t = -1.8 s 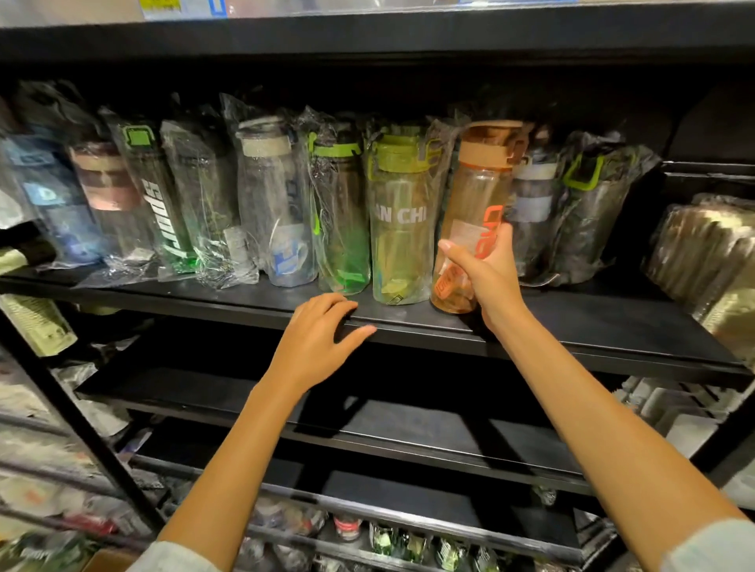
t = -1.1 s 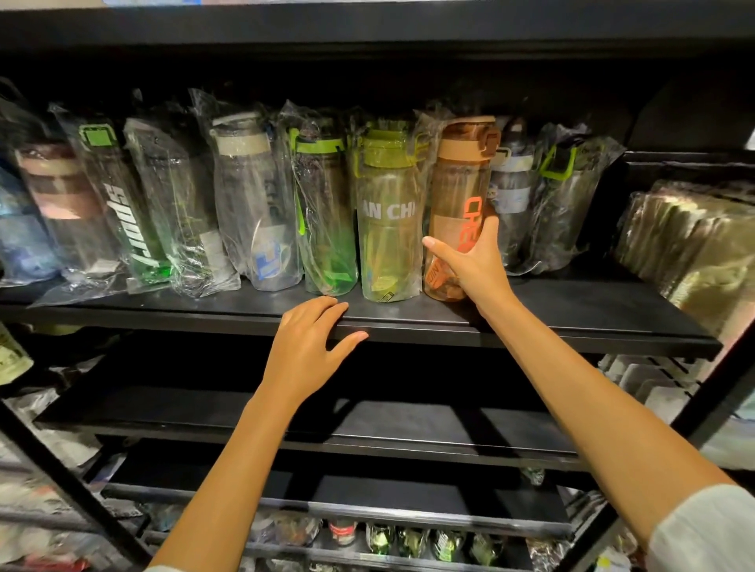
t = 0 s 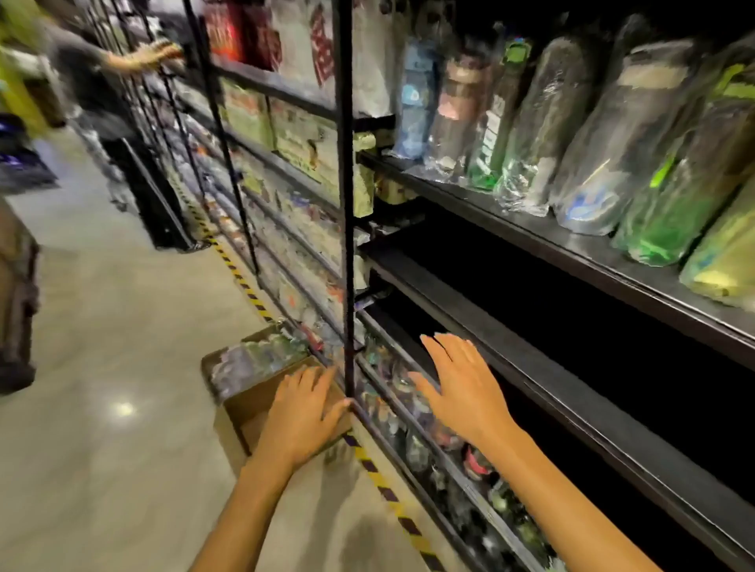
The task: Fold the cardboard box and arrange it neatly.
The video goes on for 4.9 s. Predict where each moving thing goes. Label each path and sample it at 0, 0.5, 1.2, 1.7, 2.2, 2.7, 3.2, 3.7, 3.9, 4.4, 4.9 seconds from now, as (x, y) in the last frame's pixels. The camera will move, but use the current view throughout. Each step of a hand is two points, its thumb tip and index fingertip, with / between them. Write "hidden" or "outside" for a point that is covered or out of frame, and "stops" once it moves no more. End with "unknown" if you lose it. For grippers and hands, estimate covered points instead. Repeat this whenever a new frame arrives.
clear bottle with purple lettering: hidden (243, 367) (243, 367) (243, 367) (243, 367) (242, 367) (232, 358) (231, 295) (244, 263) (293, 244) (380, 292)
dark green sport bottle: hidden (294, 339) (294, 339) (294, 339) (294, 339) (294, 339) (286, 340) (287, 282) (299, 255) (344, 254) (436, 338)
left hand: (347, 398)/(329, 378) (223, 357)/(217, 355) (219, 309)/(211, 312) (230, 335)/(227, 340) (249, 353)/(233, 364) (250, 358)/(233, 368) (240, 348)/(225, 356) (238, 277)/(231, 286) (249, 250)/(243, 254) (290, 233)/(300, 222) (371, 292)/(394, 274)
right hand: (410, 368)/(426, 331) (269, 342)/(284, 329) (254, 298)/(267, 295) (267, 320)/(281, 318) (281, 335)/(300, 329) (280, 341)/(300, 329) (270, 336)/(292, 333) (270, 276)/(284, 274) (280, 249)/(299, 241) (313, 243)/(339, 232) (387, 311)/(436, 313)

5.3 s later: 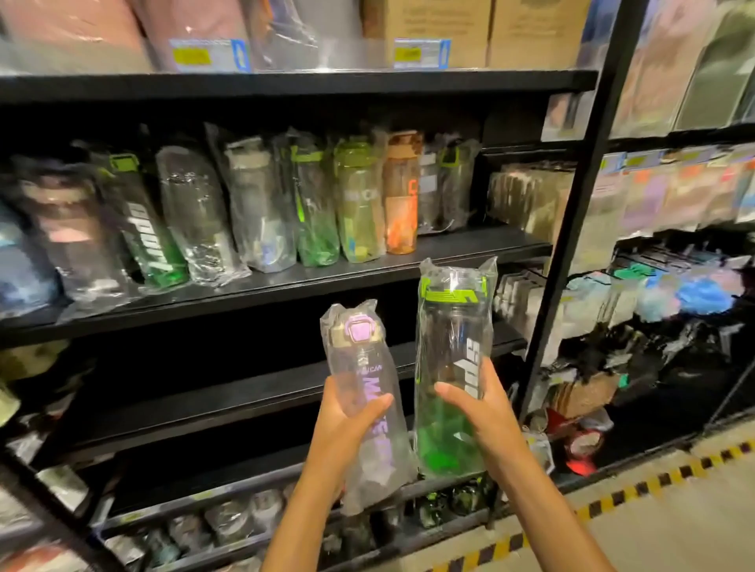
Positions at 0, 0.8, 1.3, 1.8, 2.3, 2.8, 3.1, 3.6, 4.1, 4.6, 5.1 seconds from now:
clear bottle with purple lettering: (366, 401) (453, 219) (445, 200) (434, 197) stops
dark green sport bottle: (454, 372) (544, 251) (557, 221) (552, 221) (542, 204) (537, 199) (531, 192) (512, 177) (491, 177) (490, 177) (497, 180)
left hand: (396, 396)/(365, 370) (479, 219)/(445, 194) (472, 200)/(441, 190) (463, 198)/(431, 198) (463, 189)/(436, 195) (466, 189)/(433, 191) (463, 197)/(419, 184) (438, 259)/(420, 257) (442, 263)/(419, 256) (440, 266)/(418, 259) (427, 308)/(394, 306)
right hand: (434, 385)/(453, 346) (529, 269)/(537, 246) (544, 242)/(540, 226) (539, 244)/(533, 227) (520, 229)/(523, 206) (511, 225)/(518, 202) (508, 216)/(510, 195) (486, 200)/(497, 183) (465, 200)/(481, 185) (473, 201)/(495, 190) (480, 284)/(471, 262)

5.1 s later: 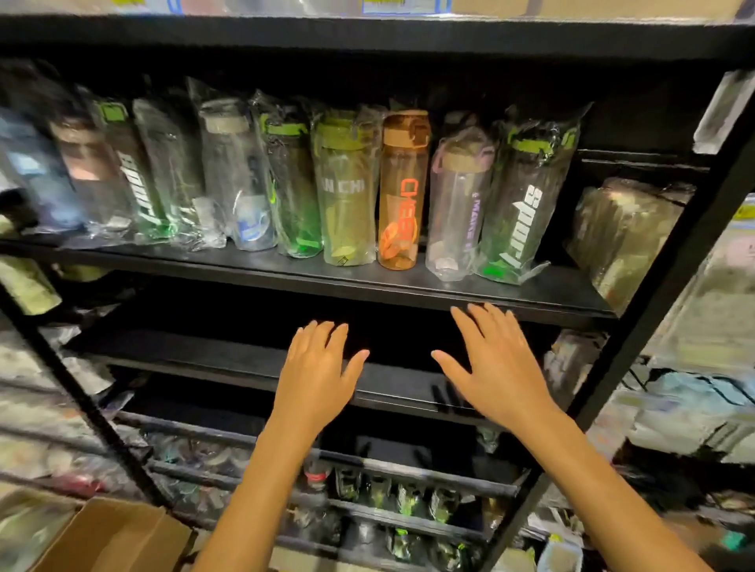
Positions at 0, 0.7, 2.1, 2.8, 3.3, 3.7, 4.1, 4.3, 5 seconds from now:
light green bottle with pink lettering: hidden hidden outside outside outside outside outside outside (1, 448)
left hand: (361, 351)/(340, 331) outside outside outside outside outside outside outside outside
right hand: (438, 347)/(459, 309) outside/(58, 540) outside outside outside outside outside outside outside/(17, 430)

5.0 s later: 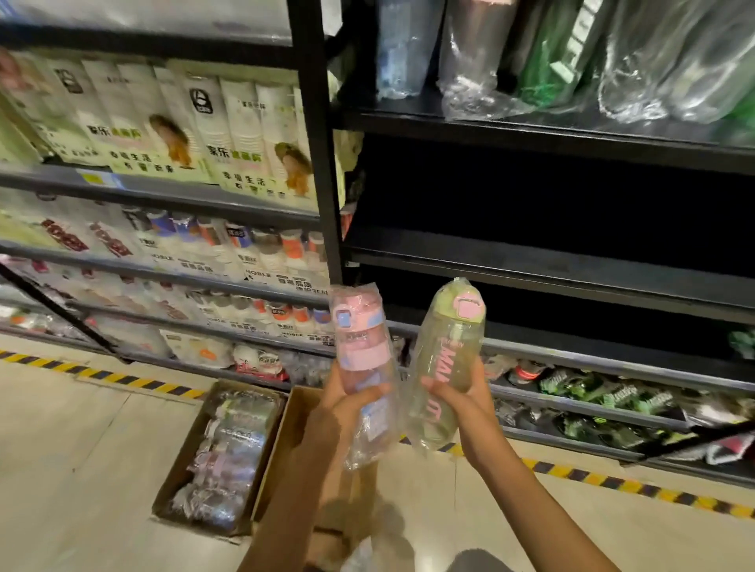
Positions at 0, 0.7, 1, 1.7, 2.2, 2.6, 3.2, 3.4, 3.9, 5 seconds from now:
pink bottle with blue button: (366, 372) (400, 223) (393, 206) (398, 185) stops
light green bottle with pink lettering: (444, 366) (491, 266) (486, 258) (487, 252) (481, 228) (456, 204) (444, 196) (440, 191) stops
left hand: (391, 393)/(367, 356) (421, 243)/(396, 213) (414, 222)/(376, 198) (416, 181)/(382, 168) (412, 186)/(373, 175) (395, 257)/(376, 235) (390, 260)/(375, 234) (391, 262)/(374, 245) (388, 269)/(374, 240) (334, 459)/(308, 437)
right hand: (422, 386)/(445, 347) (463, 285)/(497, 249) (458, 276)/(490, 242) (458, 279)/(488, 248) (456, 251)/(484, 221) (433, 226)/(459, 202) (425, 200)/(440, 210) (429, 201)/(438, 187) (418, 192)/(455, 173) (378, 411)/(372, 378)

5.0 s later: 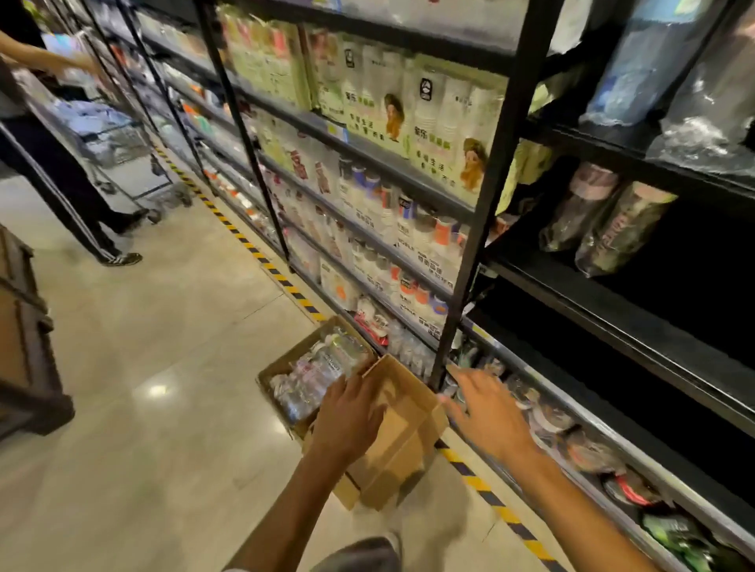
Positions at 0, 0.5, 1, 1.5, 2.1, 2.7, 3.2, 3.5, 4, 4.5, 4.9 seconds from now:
pink bottle with blue button: hidden (310, 375) (310, 375) (310, 375) (309, 377) (298, 349) (341, 274) (403, 289) (584, 363) (703, 361) (706, 296)
light green bottle with pink lettering: hidden (343, 350) (343, 350) (343, 350) (339, 349) (343, 326) (396, 266) (479, 288) (678, 440) outside outside
left hand: (387, 403)/(378, 377) (297, 397)/(291, 390) (297, 370)/(289, 375) (317, 376)/(308, 386) (319, 373)/(311, 381) (306, 347)/(304, 350) (352, 278)/(353, 275) (413, 294)/(412, 288) (596, 387)/(592, 340) (716, 384)/(704, 347) (728, 318)/(697, 276)
right hand: (440, 390)/(451, 367) (326, 371)/(343, 362) (316, 336)/(327, 331) (333, 358)/(347, 347) (326, 358)/(348, 350) (331, 333)/(343, 329) (379, 282)/(395, 260) (450, 293)/(486, 277) (634, 436)/(692, 424) outside outside

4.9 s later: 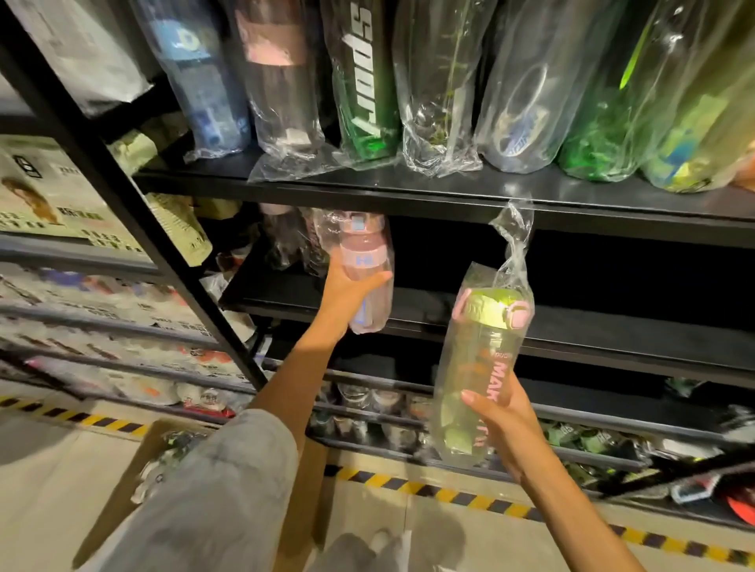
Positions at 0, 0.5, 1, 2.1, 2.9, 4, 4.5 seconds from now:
pink bottle with blue button: (365, 269) (363, 243) (366, 243) (364, 242) (364, 242) (364, 242) hidden
light green bottle with pink lettering: (480, 372) (467, 345) (468, 342) (413, 268) (414, 248) (408, 255) hidden
left hand: (388, 278)/(360, 252) (366, 267)/(367, 277) (385, 247)/(366, 244) (352, 328)/(344, 305) (351, 328)/(343, 299) (275, 441)/(265, 427) outside
right hand: (458, 399)/(470, 355) (454, 375)/(473, 334) (453, 374)/(473, 338) (393, 293)/(430, 264) (405, 261)/(428, 263) (343, 409)/(352, 365) outside/(197, 558)

